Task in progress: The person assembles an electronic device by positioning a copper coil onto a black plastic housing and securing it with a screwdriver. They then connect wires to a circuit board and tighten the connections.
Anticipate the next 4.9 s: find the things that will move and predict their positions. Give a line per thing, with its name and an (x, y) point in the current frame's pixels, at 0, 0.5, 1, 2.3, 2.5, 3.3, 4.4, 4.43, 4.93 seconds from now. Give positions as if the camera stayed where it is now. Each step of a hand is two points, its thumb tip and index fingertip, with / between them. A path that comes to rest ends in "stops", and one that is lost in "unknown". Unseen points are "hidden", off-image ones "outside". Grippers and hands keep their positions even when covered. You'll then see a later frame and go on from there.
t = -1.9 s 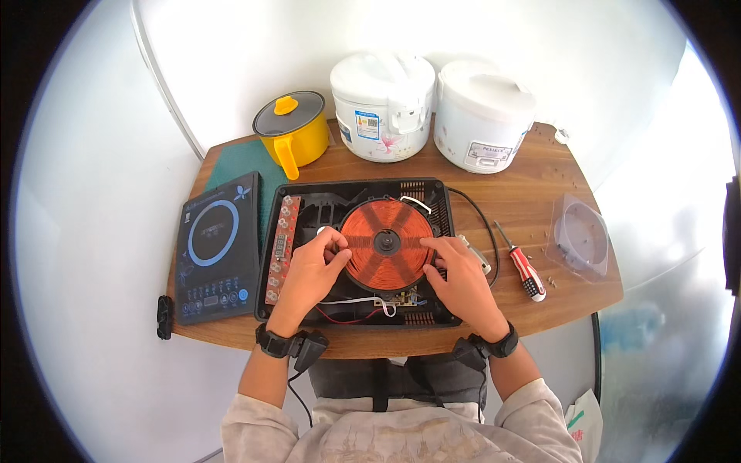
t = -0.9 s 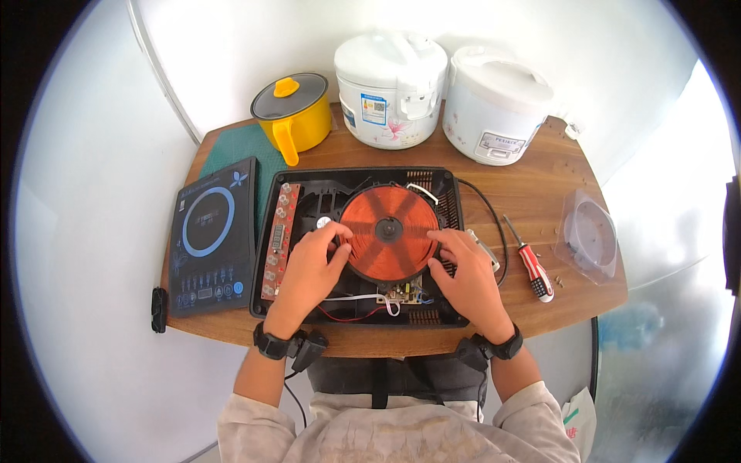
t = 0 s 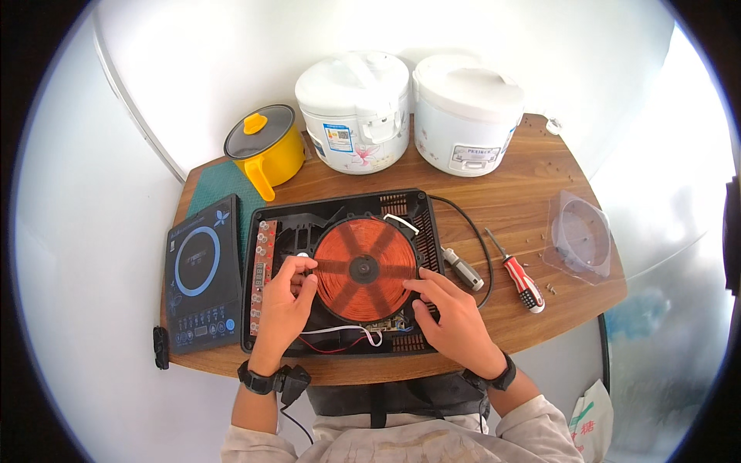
left hand: (313, 277)/(312, 265) (315, 278)/(311, 261) (318, 278)/(307, 256) (314, 268)/(317, 251) (321, 271)/(326, 249) (312, 265)/(324, 239) (316, 276)/(316, 242) (317, 276)/(317, 242) (331, 290)/(322, 250)
right hand: (417, 302)/(410, 282) (425, 305)/(409, 291) (425, 273)/(417, 256) (414, 292)/(417, 287) (417, 297)/(419, 291) (421, 287)/(422, 278) (425, 266)/(423, 255) (427, 266)/(424, 254) (434, 261)/(428, 241)

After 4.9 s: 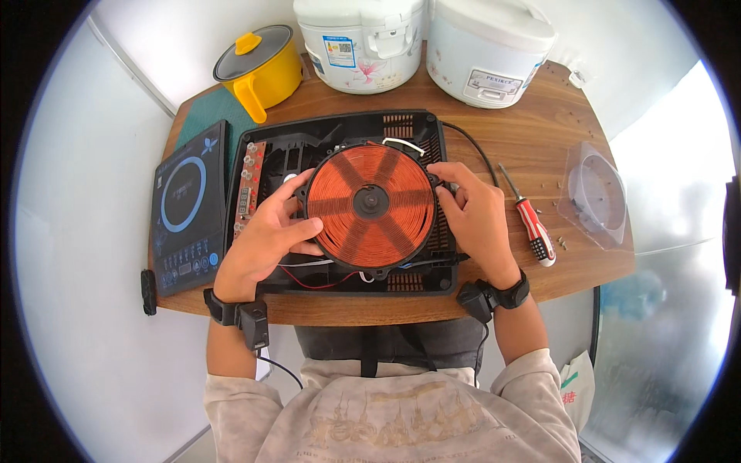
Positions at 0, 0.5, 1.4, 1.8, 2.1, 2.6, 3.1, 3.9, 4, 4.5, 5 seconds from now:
round copper induction coil: (370, 203) (370, 184) (352, 185) (351, 190) (349, 196) (350, 202) (350, 205) (354, 209) stops
left hand: (320, 218)/(313, 174) (321, 205)/(312, 174) (299, 190)/(300, 161) (299, 192)/(302, 165) (296, 193)/(300, 166) (298, 189)/(301, 163) (300, 189)/(304, 166) (309, 199)/(296, 183) (312, 203)/(299, 188) (311, 262)/(303, 246) (335, 276)/(318, 246)
right hand: (440, 192)/(434, 169) (432, 194)/(432, 171) (438, 198)/(432, 171) (429, 202)/(424, 174) (428, 206)/(424, 187) (424, 224)/(427, 214) (423, 225)/(424, 215) (427, 226)/(432, 219) stops

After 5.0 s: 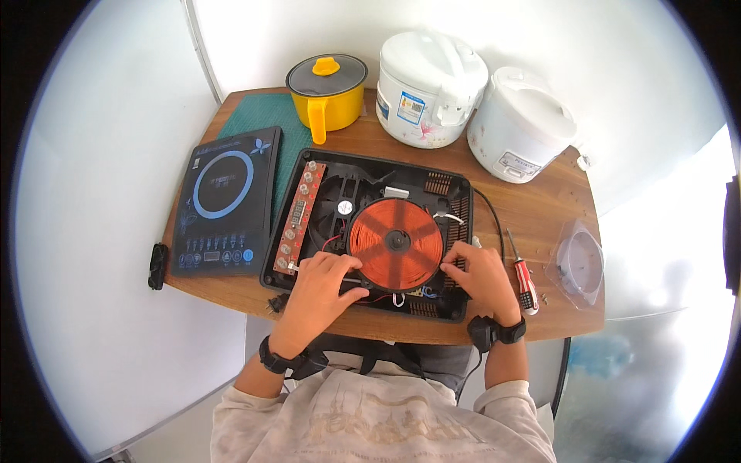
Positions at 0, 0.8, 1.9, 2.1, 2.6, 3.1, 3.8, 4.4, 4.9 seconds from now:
round copper induction coil: (397, 242) (406, 238) (407, 234) (409, 234) (406, 235) (407, 236) (413, 236) (408, 237) (405, 237)
left hand: (365, 295)/(355, 267) (367, 282)/(365, 262) (380, 290)/(385, 278) (385, 294)/(390, 282) (387, 299)/(392, 289) (369, 278)/(374, 267) (373, 275)/(372, 256) (370, 275)/(370, 260) (365, 271)/(366, 257)
right hand: (444, 267)/(450, 263) (450, 271)/(455, 268) (459, 247)/(458, 242) (462, 240)/(457, 234) (458, 237)/(456, 231) (451, 232)/(449, 216) (451, 215)/(445, 201) (443, 217)/(435, 201) (440, 217)/(432, 199)

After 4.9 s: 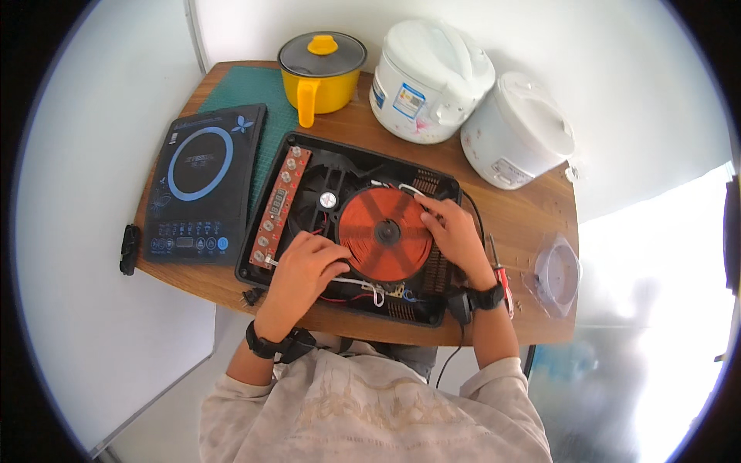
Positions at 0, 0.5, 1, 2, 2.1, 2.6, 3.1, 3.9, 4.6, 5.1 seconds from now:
round copper induction coil: (387, 233) (383, 230) (382, 228) (386, 228) (385, 227) (381, 224) (381, 234) (376, 233) (374, 231) (369, 230)
left hand: (344, 267)/(346, 253) (341, 266)/(342, 251) (338, 262)/(338, 245) (347, 268)/(348, 255) (344, 265)/(347, 252) (326, 243)/(336, 227) (342, 257)/(344, 228) (267, 224)/(267, 204) (343, 287)/(348, 259) (345, 285)/(341, 258)
right hand: (424, 216)/(419, 196) (428, 216)/(417, 194) (436, 225)/(420, 201) (434, 213)/(429, 196) (435, 214)/(428, 197) (437, 233)/(427, 210) (428, 251)/(428, 230) (460, 299)/(469, 277) (434, 262)/(438, 237) (421, 255)/(428, 239)

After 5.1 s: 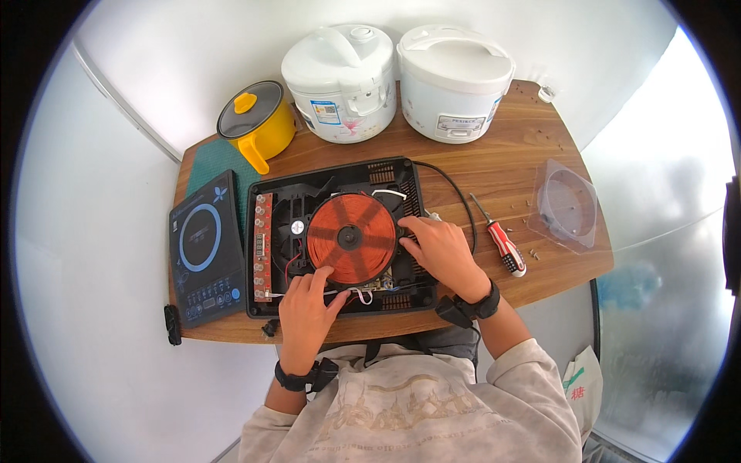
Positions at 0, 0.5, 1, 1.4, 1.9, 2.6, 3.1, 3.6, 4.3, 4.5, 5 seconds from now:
left hand: (343, 294)/(328, 271) (331, 291)/(321, 279) (329, 291)/(321, 278) (330, 291)/(320, 279) (327, 295)/(320, 281) (330, 295)/(323, 281) (333, 294)/(312, 272) (333, 293)/(315, 268) (326, 285)/(304, 255) (325, 284)/(304, 251) (310, 269)/(298, 250)
right hand: (403, 242)/(403, 224) (404, 252)/(406, 241) (402, 258)/(406, 249) (402, 259)/(407, 250) (403, 258)/(406, 248) (407, 257)/(408, 249) (409, 258)/(409, 247) (408, 259)/(410, 248) (403, 264)/(408, 254) (402, 264)/(408, 255) (400, 263)/(402, 253)

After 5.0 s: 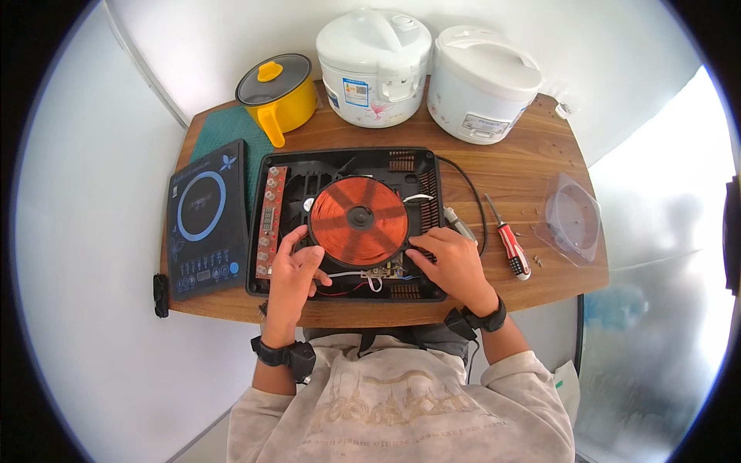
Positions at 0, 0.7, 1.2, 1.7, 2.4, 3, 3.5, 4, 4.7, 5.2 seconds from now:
left hand: (319, 249)/(307, 229) (305, 245)/(302, 226) (319, 246)/(312, 224) (318, 243)/(306, 215) (317, 244)/(309, 216) (324, 243)/(311, 213) (326, 241)/(314, 215) (332, 245)/(316, 217) (333, 250)/(316, 219) (334, 251)/(318, 221)
right hand: (411, 253)/(415, 244) (428, 206)/(429, 202) (426, 222)/(429, 222) (420, 219)/(427, 220) (420, 214)/(419, 200) (414, 220)/(415, 194) (413, 220)/(410, 197) (415, 222)/(412, 201) (415, 227)/(413, 204) (417, 239)/(413, 209)

